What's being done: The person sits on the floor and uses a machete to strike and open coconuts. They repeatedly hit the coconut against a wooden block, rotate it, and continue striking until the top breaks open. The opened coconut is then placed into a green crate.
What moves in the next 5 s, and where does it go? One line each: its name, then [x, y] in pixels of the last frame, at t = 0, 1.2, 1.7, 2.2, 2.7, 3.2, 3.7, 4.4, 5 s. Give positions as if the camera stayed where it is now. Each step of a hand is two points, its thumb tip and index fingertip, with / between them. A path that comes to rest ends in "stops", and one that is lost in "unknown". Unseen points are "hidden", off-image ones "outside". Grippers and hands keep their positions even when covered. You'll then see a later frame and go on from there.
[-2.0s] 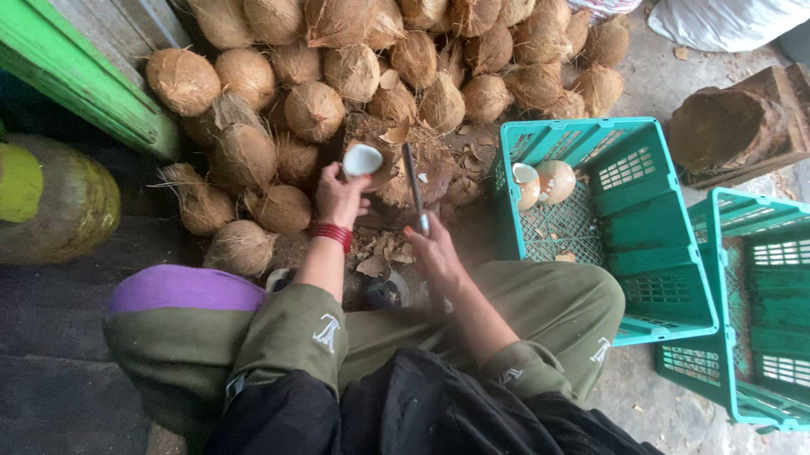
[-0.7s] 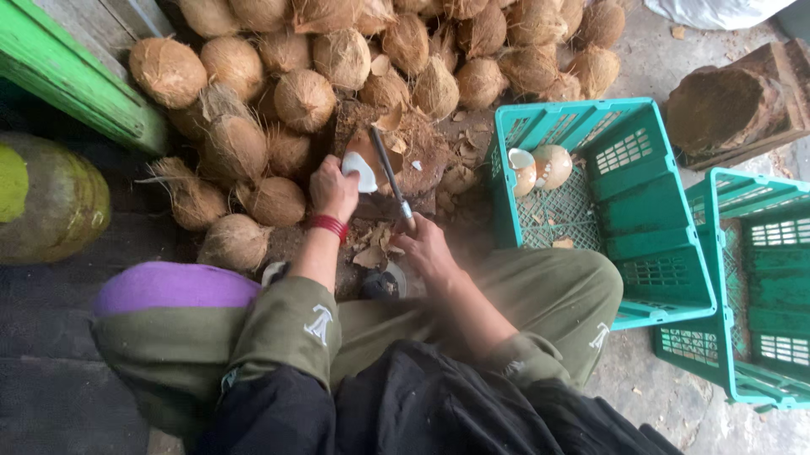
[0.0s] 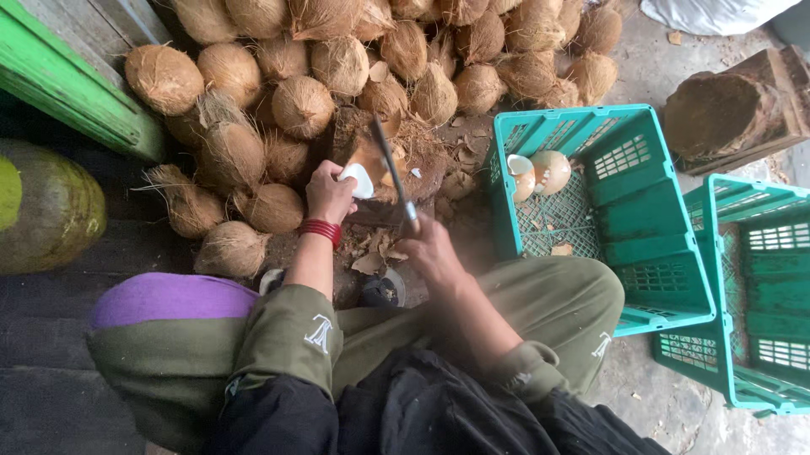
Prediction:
wooden-handled machete: [410, 210] [411, 214] [420, 204] [416, 207] [406, 215] [428, 207] [408, 219] [405, 215] [408, 212]
small piece of white coconut flesh: [358, 181] [375, 188] [362, 188] [356, 189] [359, 189] [364, 183] [354, 179] [353, 162] [369, 170]
left hand: [352, 176]/[345, 171] [367, 178]/[355, 173] [355, 183]/[350, 179] [354, 187]/[349, 174] [357, 182]/[350, 172] [365, 178]/[351, 166] [347, 177]/[338, 165] [355, 174]/[361, 171] [360, 179]/[364, 175]

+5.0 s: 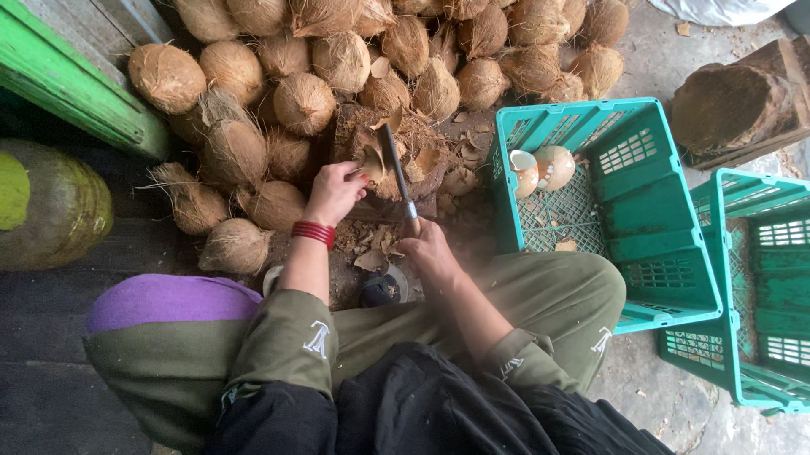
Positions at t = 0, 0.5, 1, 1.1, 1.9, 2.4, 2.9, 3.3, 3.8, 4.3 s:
wooden-handled machete: [410, 209] [409, 207] [409, 201] [412, 199] [406, 201] [408, 206] [397, 215] [404, 210] [406, 207] [423, 179]
small piece of white coconut flesh: [371, 167] [381, 182] [383, 171] [382, 171] [383, 178] [381, 175] [369, 173] [371, 173] [359, 167] [331, 166]
left hand: [362, 176]/[366, 172] [377, 176]/[375, 184] [383, 180]/[383, 178] [381, 178]/[381, 177] [383, 181]/[377, 183] [382, 186]/[377, 190] [382, 176]/[379, 182] [369, 158]/[377, 169] [355, 159]/[364, 172] [322, 163]/[331, 166]
right hand: [398, 246]/[406, 241] [398, 241]/[404, 235] [394, 239]/[403, 233] [396, 237]/[404, 232] [391, 239]/[400, 230] [394, 242]/[400, 236] [391, 249]/[398, 244] [398, 246]/[404, 240] [407, 238]/[410, 230] [411, 210]/[414, 208]

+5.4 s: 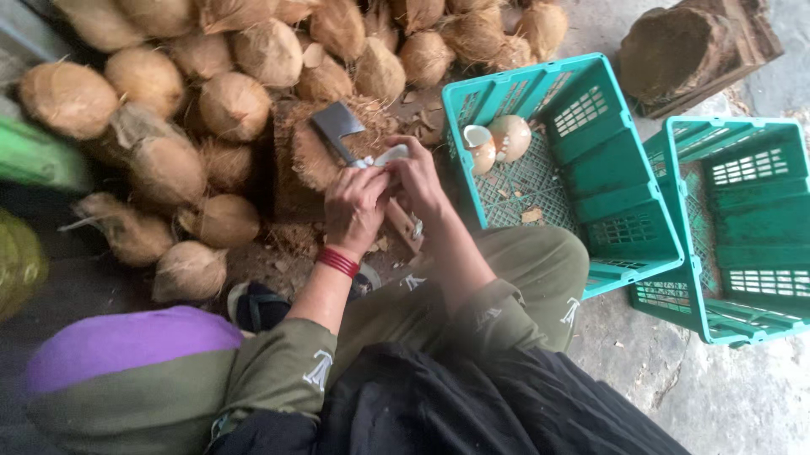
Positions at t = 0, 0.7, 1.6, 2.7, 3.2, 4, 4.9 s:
wooden-handled machete: [363, 171] [363, 171] [363, 171] [387, 198] stops
small piece of white coconut flesh: [391, 157] [481, 139] hidden hidden hidden hidden hidden
whole brown husky coconut: [234, 106] [234, 106] [234, 106] [242, 111] [242, 113] [266, 137] [302, 166]
left hand: [386, 186]/[387, 166] [289, 178]/[271, 157] [292, 204]/[281, 191] [271, 131]/[252, 88] [275, 145]/[254, 97] [283, 172]/[229, 107] [340, 185]/[268, 128]
right hand: [398, 156]/[394, 142] [466, 145]/[467, 130] [425, 136]/[423, 127] [391, 247]/[389, 244] [383, 244]/[382, 240] [375, 237]/[375, 227] [368, 211]/[372, 194]

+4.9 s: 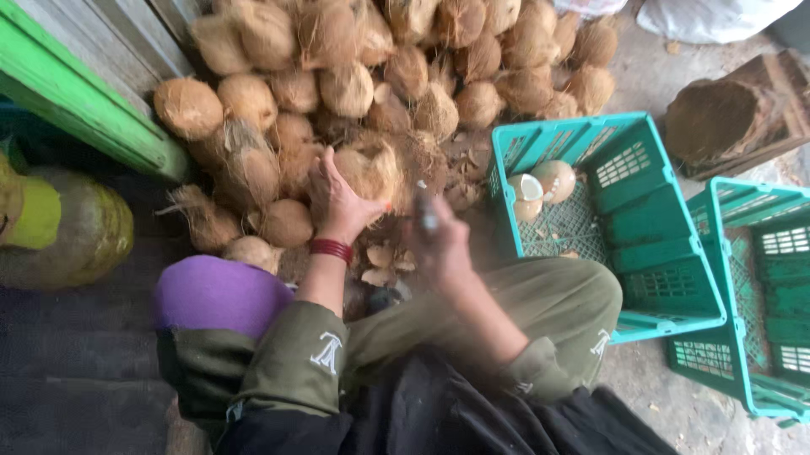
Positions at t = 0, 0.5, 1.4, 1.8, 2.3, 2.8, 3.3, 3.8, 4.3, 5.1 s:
wooden-handled machete: [429, 221] [429, 194] [420, 187] [419, 193] [489, 129] [470, 174] [440, 189] [423, 229] [459, 149] [405, 217]
whole brown husky coconut: [361, 179] [356, 185] [364, 179] [343, 202] [370, 177] [371, 175] [371, 173] [360, 176] [363, 183] [347, 192]
left hand: [387, 205]/[335, 147] [382, 216]/[345, 152] [390, 207]/[346, 145] [366, 219]/[332, 168] [395, 206]/[363, 143] [391, 191]/[361, 139] [394, 191]/[366, 139] [384, 194]/[351, 131] [374, 220]/[351, 148] [365, 196]/[327, 155]
right hand: [411, 228]/[417, 212] [428, 220]/[435, 215] [269, 180]/[258, 160] [422, 221]/[433, 200] [445, 185]/[449, 177] [441, 220]/[446, 218] [426, 235]/[429, 230] [414, 266]/[418, 263] [432, 214]/[441, 203] [400, 256]/[401, 248]

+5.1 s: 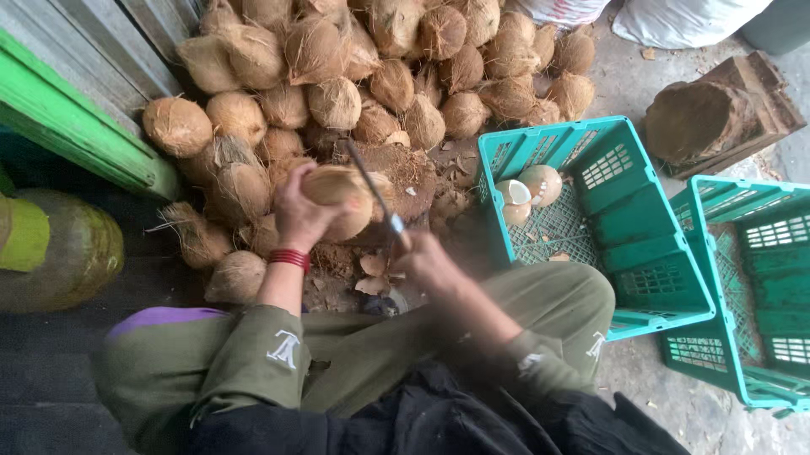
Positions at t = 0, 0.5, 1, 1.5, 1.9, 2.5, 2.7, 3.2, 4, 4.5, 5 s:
wooden-handled machete: [396, 224] [407, 230] [453, 151] [392, 236] [481, 132] [384, 246] [386, 249] [445, 191] [392, 219] [394, 230] [379, 231]
whole brown husky coconut: [338, 202] [345, 190] [347, 191] [330, 205] [355, 178] [324, 211] [326, 213] [364, 180] [340, 191] [328, 191] [321, 211]
left hand: [356, 205]/[317, 166] [372, 206]/[332, 162] [366, 205]/[327, 157] [359, 205]/[314, 159] [369, 214]/[339, 142] [346, 221]/[303, 177] [344, 214]/[305, 182] [384, 214]/[356, 145] [364, 212]/[336, 155] [361, 210]/[320, 158] [351, 228]/[312, 178]
right hand: [393, 263]/[393, 255] [400, 268]/[400, 262] [422, 206]/[429, 202] [390, 276]/[393, 269] [426, 199]/[438, 190] [387, 287]/[395, 282] [387, 284]/[393, 274] [417, 226]/[425, 222] [393, 258]/[393, 252] [385, 270]/[389, 264] [380, 269]/[382, 265]

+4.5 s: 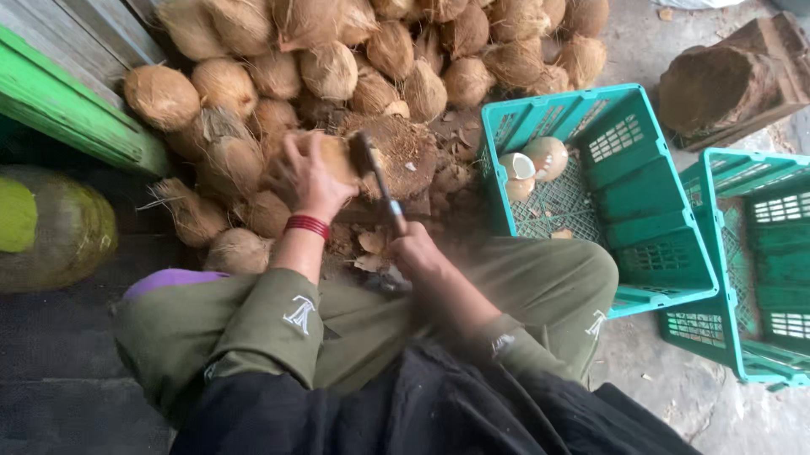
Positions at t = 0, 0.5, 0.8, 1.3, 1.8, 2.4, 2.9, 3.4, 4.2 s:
wooden-handled machete: [394, 209] [379, 209] [383, 210] [403, 209] [404, 204] [387, 210] [409, 190] [402, 208] [415, 191]
whole brown husky coconut: [325, 168] [319, 188] [320, 189] [330, 176] [324, 192] [326, 205] [340, 172] [335, 175] [359, 168]
left hand: [360, 187]/[316, 133] [350, 205]/[308, 154] [351, 204]/[310, 152] [364, 185]/[331, 137] [350, 181]/[310, 148] [357, 212]/[309, 159] [369, 195]/[332, 132] [367, 189]/[329, 133] [368, 166]/[296, 135]
right hand: [385, 249]/[389, 244] [380, 248]/[382, 244] [388, 244]/[388, 233] [396, 245]/[398, 240] [384, 231]/[386, 219] [389, 248]/[395, 238] [407, 233]/[411, 219] [399, 249]/[403, 244] [406, 234]/[412, 226]

